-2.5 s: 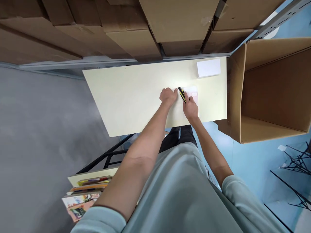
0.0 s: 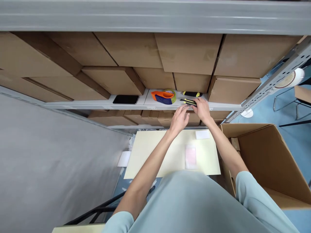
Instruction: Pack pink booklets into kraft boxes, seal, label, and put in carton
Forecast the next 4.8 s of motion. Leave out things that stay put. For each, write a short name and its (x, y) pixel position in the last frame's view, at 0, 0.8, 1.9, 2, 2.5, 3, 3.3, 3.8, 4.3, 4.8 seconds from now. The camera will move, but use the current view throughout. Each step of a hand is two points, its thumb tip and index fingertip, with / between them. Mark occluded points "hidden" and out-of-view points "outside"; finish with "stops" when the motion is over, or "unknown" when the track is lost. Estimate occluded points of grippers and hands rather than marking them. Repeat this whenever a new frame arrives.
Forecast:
pink booklet in translucent wrap: (191, 157) (191, 157) (192, 155) (191, 155) (171, 158) (151, 159) (150, 152) (150, 152) (150, 154) (140, 148)
left hand: (188, 114)/(191, 108) (181, 153)/(184, 153) (186, 155)/(185, 156) (184, 156)/(183, 157) (165, 160)/(165, 161) (150, 161)/(150, 162) (153, 157)/(150, 158) (149, 156)/(149, 155) (147, 155)/(147, 154) (136, 152)/(137, 149)
right hand: (193, 106)/(192, 101) (198, 144)/(197, 142) (193, 155)/(193, 153) (191, 155)/(191, 153) (170, 159)/(173, 156) (155, 158)/(159, 155) (149, 164)/(151, 163) (154, 155)/(158, 157) (154, 157)/(160, 148) (145, 152)/(149, 144)

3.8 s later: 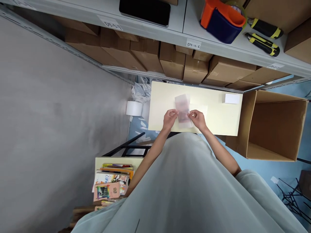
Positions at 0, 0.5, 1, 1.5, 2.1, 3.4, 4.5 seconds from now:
pink booklet in translucent wrap: (182, 109) (182, 111) (167, 103) (159, 95) stops
left hand: (180, 112)/(177, 111) (178, 111)/(175, 110) (160, 106)/(160, 103) (153, 101)/(155, 96) (153, 102)/(154, 97) (169, 193)/(169, 187) (173, 174)/(174, 176)
right hand: (187, 113)/(189, 115) (187, 115)/(188, 106) (172, 107)/(173, 98) (166, 101)/(166, 91) (166, 103)/(167, 97) (161, 191)/(161, 183) (180, 161)/(181, 158)

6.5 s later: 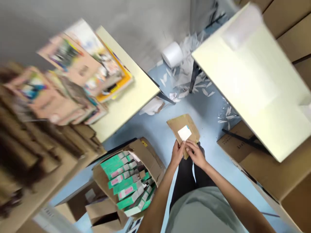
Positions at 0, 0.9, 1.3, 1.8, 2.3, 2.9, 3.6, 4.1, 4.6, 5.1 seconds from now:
small kraft box with white label: (184, 131) outside outside outside outside outside outside outside outside (301, 75)
left hand: (184, 142)/(184, 139) outside outside outside outside outside outside (305, 44)/(305, 39) (296, 63)/(295, 62) (290, 57)/(307, 32)
right hand: (186, 149)/(183, 145) outside outside outside outside outside outside outside outside outside

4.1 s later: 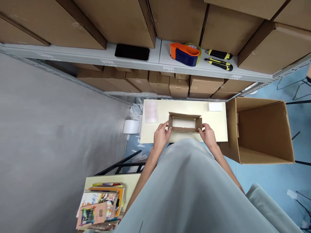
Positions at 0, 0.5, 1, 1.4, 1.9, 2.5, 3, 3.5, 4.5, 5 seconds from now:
left hand: (169, 128)/(170, 121) (174, 133)/(176, 127) (173, 126)/(169, 114) (174, 126)/(172, 118) (173, 121)/(169, 116) (173, 120)/(171, 118) (175, 118)/(172, 117) (173, 118)/(171, 117) (175, 122)/(173, 120) (174, 120)/(171, 116)
right hand: (200, 128)/(200, 126) (195, 129)/(192, 126) (200, 126)/(201, 115) (200, 124)/(197, 121) (199, 122)/(198, 120) (198, 122)/(198, 120) (200, 118)/(199, 117) (199, 119)/(197, 116) (198, 123)/(196, 119) (197, 120)/(196, 118)

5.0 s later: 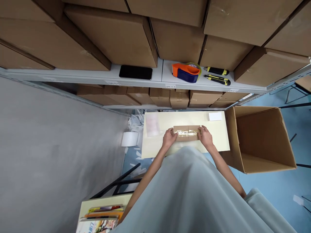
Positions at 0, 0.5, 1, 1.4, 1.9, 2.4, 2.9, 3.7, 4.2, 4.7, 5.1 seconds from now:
orange and blue tape dispenser: (186, 72) (186, 72) (185, 71) (188, 102) (189, 136) (189, 140) (191, 152) (186, 137) stops
left hand: (177, 133)/(174, 129) (178, 99)/(179, 91) (179, 79)/(184, 71) (173, 109)/(175, 102) (175, 135)/(176, 131) (177, 135)/(177, 135) (176, 146)/(176, 148) (171, 137)/(170, 138) (171, 136)/(170, 137) (175, 133)/(174, 135) (175, 134)/(172, 132)
right hand: (200, 132)/(198, 129) (191, 93)/(191, 88) (183, 79)/(187, 73) (186, 109)/(190, 105) (188, 144)/(191, 136) (188, 149)/(192, 144) (192, 160)/(197, 156) (186, 146)/(193, 143) (187, 146)/(195, 142) (187, 143)/(188, 138) (185, 143)/(188, 139)

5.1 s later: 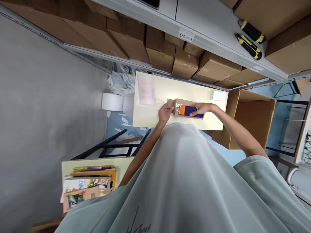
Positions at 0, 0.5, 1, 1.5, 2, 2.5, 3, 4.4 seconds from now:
small kraft box with white label: (187, 108) (188, 109) (188, 109) (188, 109) (187, 109) (197, 109) (200, 111) (193, 110)
orange and blue tape dispenser: (191, 111) (193, 111) (198, 111) (221, 114) (212, 113) (215, 109) (214, 34) (204, 24)
left hand: (175, 107)/(171, 104) (187, 118)/(180, 99) (183, 113)/(180, 99) (186, 114)/(177, 99) (187, 116)/(176, 99) (209, 120)/(210, 101) (210, 67)/(222, 40) (181, 108)/(172, 99)
right hand: (189, 119)/(190, 115) (189, 118)/(194, 116) (196, 117)/(201, 116) (221, 119)/(225, 120) (211, 118)/(210, 117) (216, 114)/(217, 111) (220, 50)/(218, 44) (202, 111)/(205, 105)

